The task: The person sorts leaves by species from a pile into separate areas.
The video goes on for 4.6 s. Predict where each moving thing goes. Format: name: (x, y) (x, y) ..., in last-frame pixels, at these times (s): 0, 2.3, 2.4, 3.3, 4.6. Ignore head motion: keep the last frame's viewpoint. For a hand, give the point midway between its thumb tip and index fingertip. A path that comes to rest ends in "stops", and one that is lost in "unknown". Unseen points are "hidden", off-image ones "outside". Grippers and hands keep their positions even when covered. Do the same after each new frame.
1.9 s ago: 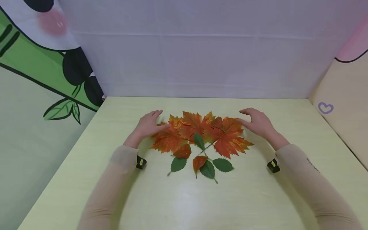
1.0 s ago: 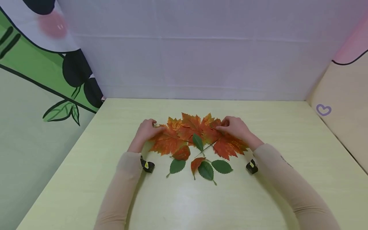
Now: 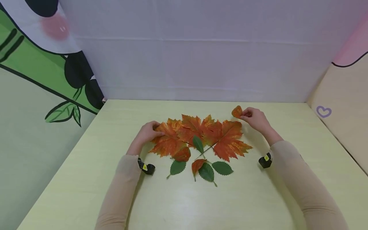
small orange leaf: (237, 112) hidden hidden (285, 112) (285, 112)

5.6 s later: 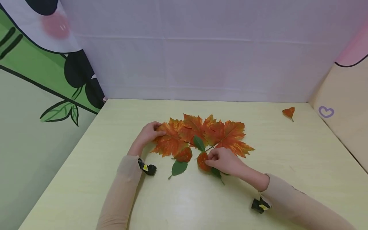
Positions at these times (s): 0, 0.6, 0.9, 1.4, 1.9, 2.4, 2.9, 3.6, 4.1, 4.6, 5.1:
small orange leaf: (204, 162) (229, 136) (245, 123) (260, 114) (268, 111) (278, 112) (283, 113) stops
right hand: (201, 162) (228, 136) (244, 124) (258, 113) (266, 111) (277, 111) (282, 110) (272, 113) (244, 118) (213, 132) (190, 146)

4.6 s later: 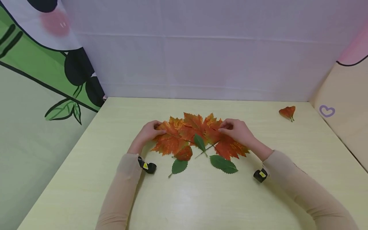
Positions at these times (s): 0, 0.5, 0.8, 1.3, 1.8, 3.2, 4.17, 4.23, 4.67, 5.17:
small orange leaf: (184, 153) (184, 153) (184, 153) (183, 153) (186, 153) (239, 110) (266, 105) (268, 105) (273, 108) (273, 108)
right hand: (214, 130) (191, 145) (184, 148) (182, 151) (186, 154) (234, 108) (261, 102) (262, 102) (267, 103) unknown

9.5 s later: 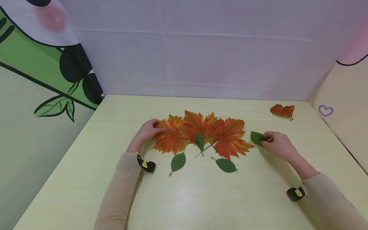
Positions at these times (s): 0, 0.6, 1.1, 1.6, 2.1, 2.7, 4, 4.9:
broad smooth green leaf: (258, 138) (286, 128) (303, 127) (302, 129) (299, 115) stops
narrow smooth green leaf: (200, 141) (200, 141) (200, 141) (200, 141) (200, 141) (200, 141) (204, 140) (215, 139)
right hand: (255, 141) (284, 131) (301, 128) (302, 130) (296, 126) (246, 129) (198, 143) (215, 134)

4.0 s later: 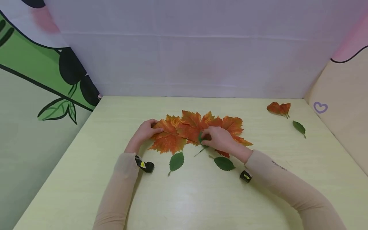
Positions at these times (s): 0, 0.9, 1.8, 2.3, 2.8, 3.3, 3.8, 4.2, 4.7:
narrow smooth green leaf: (202, 139) (213, 137) (273, 109) (282, 110) stops
serrated green leaf: (224, 164) (224, 164) (224, 164) (224, 164) (224, 164) (224, 164) (224, 164) (230, 149) (228, 151)
right hand: (196, 141) (213, 132) (271, 112) (280, 115) (280, 116) (250, 122) (227, 143) (222, 151) (212, 151)

